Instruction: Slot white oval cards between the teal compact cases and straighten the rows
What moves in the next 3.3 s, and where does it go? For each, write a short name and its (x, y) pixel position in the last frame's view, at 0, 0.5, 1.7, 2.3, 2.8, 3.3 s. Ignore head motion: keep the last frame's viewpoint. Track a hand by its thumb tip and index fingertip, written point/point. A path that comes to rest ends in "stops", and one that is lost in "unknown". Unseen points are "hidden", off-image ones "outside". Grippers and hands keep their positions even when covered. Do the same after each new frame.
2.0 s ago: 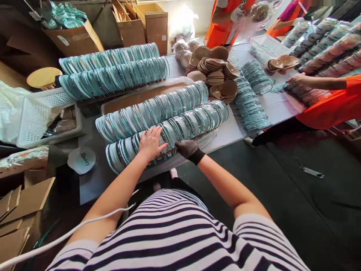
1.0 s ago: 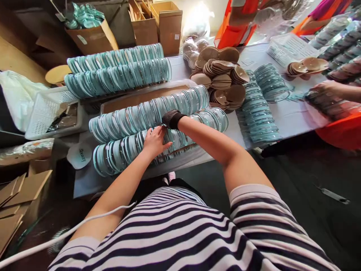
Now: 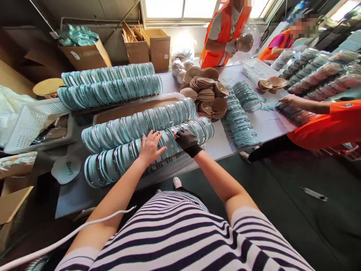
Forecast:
left hand: (165, 146)/(163, 134) (176, 144)/(172, 131) (185, 143)/(183, 129) (189, 140)/(186, 127) (196, 139)/(191, 125) (197, 137)/(192, 125)
right hand: (175, 137)/(176, 136) (172, 130)/(171, 128) (183, 129)/(182, 129) (197, 133)/(196, 134) (192, 127)/(193, 125) (201, 143)/(200, 143)

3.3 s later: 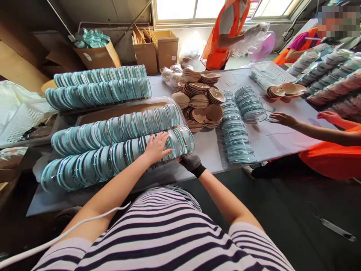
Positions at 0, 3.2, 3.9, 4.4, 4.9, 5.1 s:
stack of white oval cards: (41, 168) (63, 163) (61, 162) (52, 175) (58, 167) (52, 168)
left hand: (172, 148)/(170, 134) (61, 166)/(57, 166) (62, 166)/(58, 165) (40, 181)/(50, 176) (48, 168)/(60, 166) (41, 172)/(53, 169)

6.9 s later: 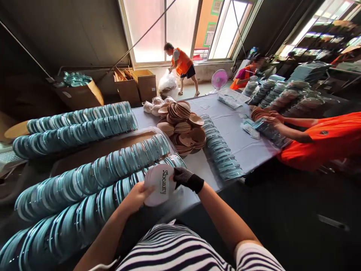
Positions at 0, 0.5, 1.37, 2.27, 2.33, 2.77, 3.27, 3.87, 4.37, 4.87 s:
stack of white oval cards: (159, 184) (160, 197) (155, 161) (168, 152) (168, 151) (169, 152) (170, 155) (158, 153) (158, 155) (159, 157)
white oval card: hidden hidden hidden hidden hidden hidden hidden (192, 172) (172, 177) hidden
left hand: (154, 195)/(159, 190) (148, 199)/(158, 184) (153, 166)/(152, 160) (167, 155)/(165, 149) (167, 155)/(165, 149) (168, 155)/(166, 150) (171, 160)/(168, 154) (158, 158)/(155, 152) (158, 160)/(156, 155) (158, 160)/(157, 155)

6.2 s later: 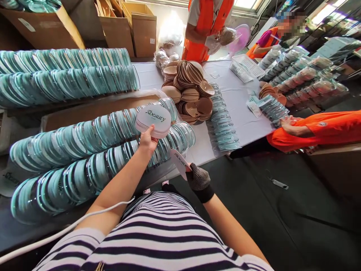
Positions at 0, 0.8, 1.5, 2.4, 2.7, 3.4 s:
stack of white oval cards: (153, 120) (154, 121) (157, 124) (140, 128) (141, 130) (140, 133)
white oval card: (180, 163) (171, 147) hidden hidden hidden hidden
white oval card: hidden hidden (164, 128) (164, 160) (160, 154) hidden
left hand: (153, 126)/(151, 122) (154, 126)/(150, 121) (158, 132)/(153, 126) (140, 134)/(137, 129) (141, 135)/(137, 129) (141, 139)/(138, 132)
right hand: (187, 166)/(185, 164) (173, 152)/(174, 152) (175, 128)/(176, 121) (166, 170)/(168, 168) (162, 159)/(163, 158) unknown

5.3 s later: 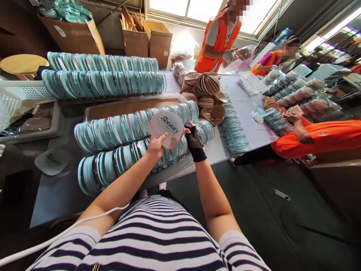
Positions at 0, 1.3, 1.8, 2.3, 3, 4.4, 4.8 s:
stack of white oval cards: (166, 128) (149, 128) (148, 129) (145, 134) (129, 130) (131, 130) (129, 142)
white oval card: (173, 133) (165, 153) hidden hidden hidden hidden hidden
white oval card: hidden hidden hidden (157, 132) (154, 170) hidden hidden
left hand: (167, 133)/(163, 127) (150, 133)/(146, 126) (150, 133)/(145, 126) (152, 142)/(149, 137) (132, 134)/(126, 127) (133, 134)/(128, 129) (135, 148)/(133, 142)
right hand: (185, 130)/(184, 126) (167, 160)/(167, 161) (161, 159)/(159, 160) (159, 141)/(158, 137) (161, 178)/(160, 172) (144, 170)/(150, 173) (138, 150)/(139, 140)

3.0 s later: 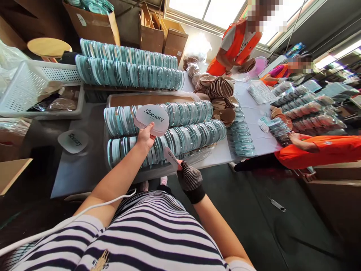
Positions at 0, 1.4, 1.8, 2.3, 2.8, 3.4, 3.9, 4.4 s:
stack of white oval cards: (152, 119) (154, 120) (155, 129) (153, 129) (137, 121) (138, 122) (139, 126) (134, 126)
white oval card: hidden hidden (162, 129) (164, 128) (156, 154) hidden hidden hidden
left hand: (154, 123)/(149, 116) (156, 123)/(150, 118) (160, 134)/(157, 130) (156, 134)/(154, 129) (138, 125)/(134, 120) (138, 125)/(134, 120) (144, 129)/(139, 125) (141, 132)/(136, 127)
right hand: (179, 166)/(176, 161) (161, 158)/(166, 162) (163, 137)/(163, 128) (171, 137)/(169, 136) (157, 164)/(159, 160) (153, 158)/(151, 157) (153, 128)/(153, 118) (149, 134)/(154, 118)

